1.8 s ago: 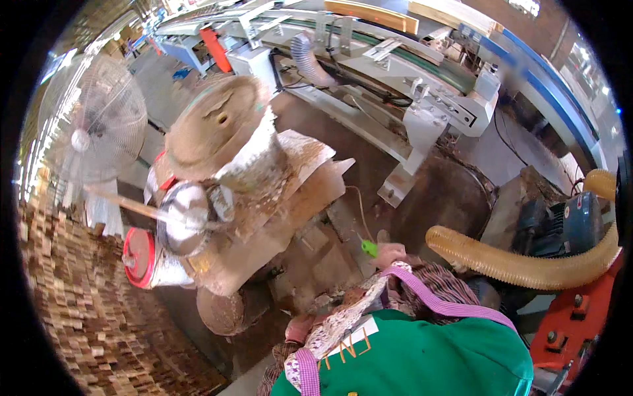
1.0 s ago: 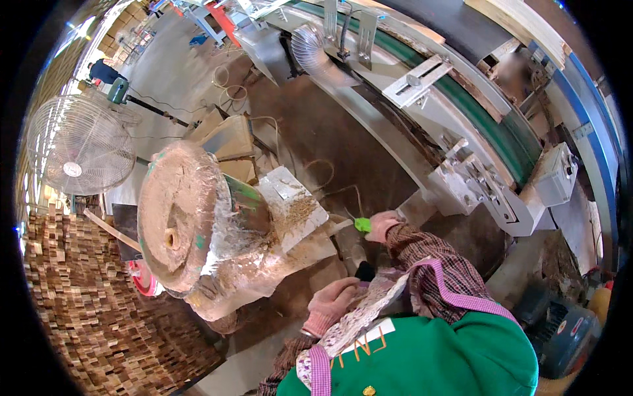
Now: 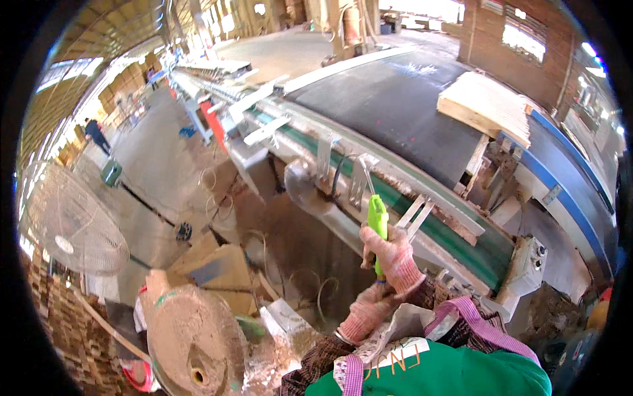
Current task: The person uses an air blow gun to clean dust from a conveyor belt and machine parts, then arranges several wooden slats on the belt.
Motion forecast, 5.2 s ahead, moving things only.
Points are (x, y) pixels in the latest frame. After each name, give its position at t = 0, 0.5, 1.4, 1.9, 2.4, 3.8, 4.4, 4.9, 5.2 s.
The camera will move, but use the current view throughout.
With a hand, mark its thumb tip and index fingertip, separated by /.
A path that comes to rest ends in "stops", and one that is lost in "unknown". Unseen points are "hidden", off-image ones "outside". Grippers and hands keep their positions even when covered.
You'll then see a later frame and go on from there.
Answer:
green air blow gun with hose: (377, 218) (318, 165) (271, 143) (335, 136) (373, 59) (277, 56) (281, 59) (284, 67) (293, 70)
left hand: (401, 295)/(401, 288) (314, 216)/(318, 218) (272, 176)/(285, 183) (324, 193)/(317, 194) (214, 160)/(216, 157) (215, 201)/(214, 204) (209, 163)/(211, 164) (198, 147)/(203, 150) (197, 148)/(202, 150)
right hand: (364, 230)/(364, 238) (356, 248)/(370, 214) (380, 252)/(377, 240) (306, 144)/(329, 137) (363, 66)/(368, 72) (276, 63)/(279, 70) (279, 63)/(285, 67) (283, 74)/(287, 75) (291, 76)/(295, 78)

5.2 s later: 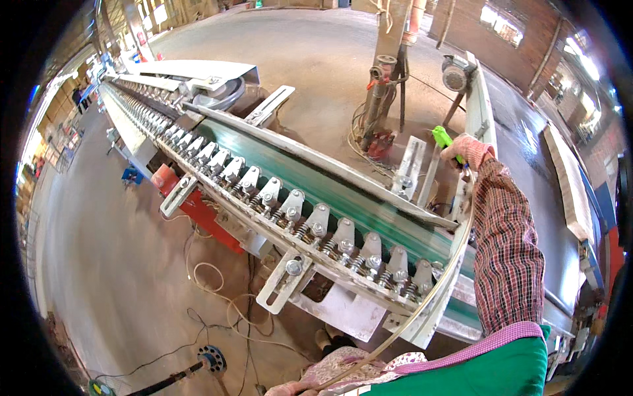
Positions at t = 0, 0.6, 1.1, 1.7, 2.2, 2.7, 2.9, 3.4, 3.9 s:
green air blow gun with hose: (442, 138) (414, 113) (371, 116) (363, 89) (318, 60) (268, 89) (304, 71) (364, 127) (386, 124)
left hand: (309, 393)/(313, 385) (311, 373)/(315, 365) (305, 381)/(308, 373) (179, 372)/(178, 359) (137, 330)/(141, 318) (129, 296)/(133, 282) (132, 289)/(136, 275) (147, 266)/(155, 258) (154, 270)/(163, 263)
right hand: (446, 157)/(455, 165) (437, 140)/(441, 137) (389, 130)/(390, 125) (375, 108)/(382, 100) (319, 94)/(326, 98) (280, 107)/(287, 103) (307, 94)/(316, 91) (376, 143)/(382, 138) (391, 143)/(400, 140)

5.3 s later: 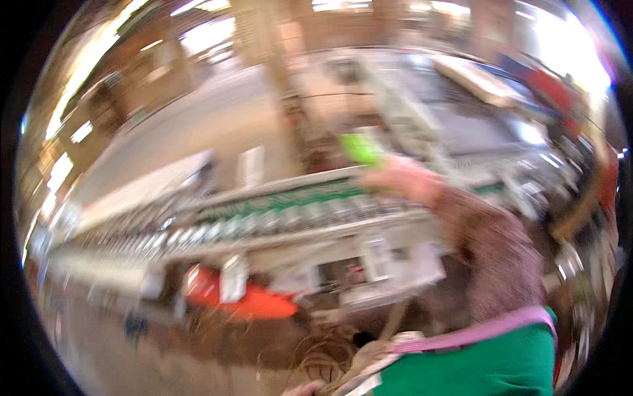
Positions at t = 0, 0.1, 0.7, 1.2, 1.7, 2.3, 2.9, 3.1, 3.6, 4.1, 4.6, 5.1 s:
green air blow gun with hose: (362, 149) (431, 169) (411, 279) (322, 313) (237, 294) (233, 292) hidden hidden hidden hidden hidden hidden
left hand: (324, 394)/(322, 387) (342, 395)/(339, 388) (407, 361)/(402, 349) (343, 345)/(335, 336) (271, 309)/(258, 304) (282, 278)/(271, 273) (466, 277)/(460, 269) (515, 227)/(509, 219) (564, 192)/(562, 179) (557, 200)/(551, 183) (563, 193)/(554, 178) (584, 172)/(580, 160)
right hand: (348, 184)/(356, 187) (361, 212)/(354, 212) (416, 313)/(412, 293) (389, 359)/(384, 326) (407, 344)/(404, 322) (431, 335)/(428, 325) (540, 244)/(536, 242) (573, 209)/(571, 207) (583, 178)/(584, 180) (576, 168)/(574, 164) (575, 164)/(575, 165) (589, 183)/(587, 185)

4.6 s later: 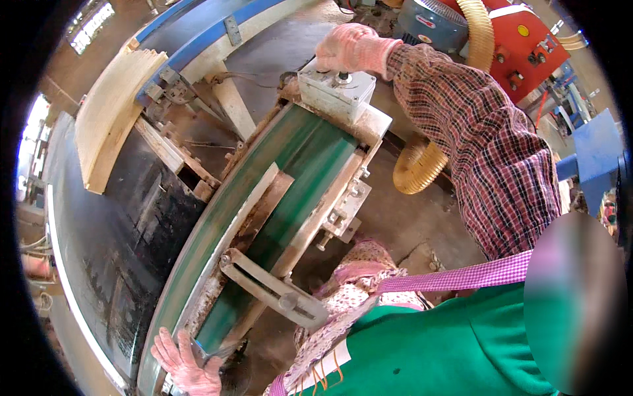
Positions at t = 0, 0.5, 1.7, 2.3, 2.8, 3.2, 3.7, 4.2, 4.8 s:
large bunch of wooden slats: (114, 114) (114, 114) (114, 114) (114, 114) (124, 118) (120, 113) (123, 119) (121, 101) (127, 122)
left hand: (217, 352)/(179, 325) (282, 210)/(229, 168) (296, 25)/(259, 32) (253, 59)/(225, 68) (172, 71)/(161, 95) (89, 184)/(85, 205) (91, 196)/(96, 205) (148, 109)/(142, 124) (126, 115)/(118, 151)
right hand: (326, 64)/(330, 61) (424, 65)/(418, 68) (258, 1)/(255, 5) (141, 85)/(141, 86) (124, 122)/(121, 122) (136, 111)/(126, 117) (134, 107)/(129, 111) (124, 82)/(120, 89) (144, 43)/(147, 43)

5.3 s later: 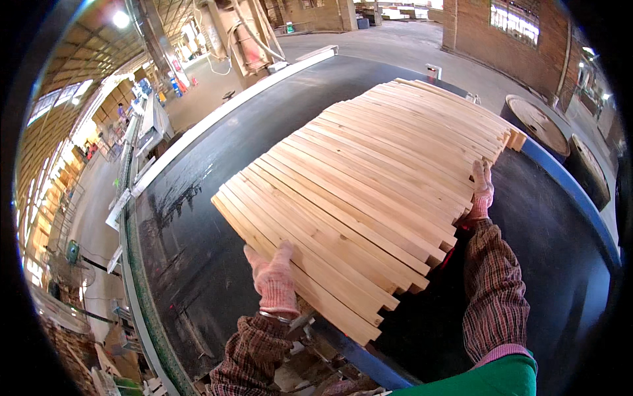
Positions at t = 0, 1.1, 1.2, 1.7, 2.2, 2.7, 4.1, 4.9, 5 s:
large bunch of wooden slats: (346, 208) (299, 190) (294, 193) (246, 209) (233, 222) (231, 214) (227, 204) stops
single wooden slat: hidden hidden hidden hidden hidden hidden (533, 210) (478, 167) (476, 167)
left hand: (290, 239)/(251, 242) (272, 285)/(227, 264) (247, 283)/(218, 266) (165, 274)/(169, 266) (182, 317)/(179, 310) (178, 307)/(174, 298) (179, 300)/(174, 290) (178, 307)/(173, 295) (179, 307)/(173, 294)
right hand: (483, 166)/(486, 160) (402, 136)/(398, 128) (399, 143)/(395, 137) (330, 193)/(343, 177) (311, 163)/(313, 157) (309, 149)/(313, 149) (525, 215)/(527, 211) (472, 172)/(470, 170) (471, 172)/(469, 170)

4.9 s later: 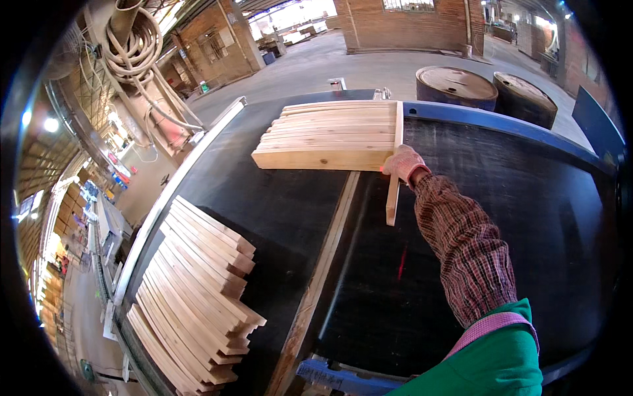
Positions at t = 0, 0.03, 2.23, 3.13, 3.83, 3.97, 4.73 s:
small bunch of wooden slats: (328, 137) (327, 137) (237, 199) stops
single wooden slat: (396, 163) (394, 163) (258, 286) (247, 282) outside outside outside
left hand: (186, 390)/(179, 382) (187, 390)/(180, 382) outside unknown
right hand: (391, 171)/(390, 169) (390, 171)/(388, 169) (245, 314)/(249, 311) (240, 280)/(232, 269) outside outside outside

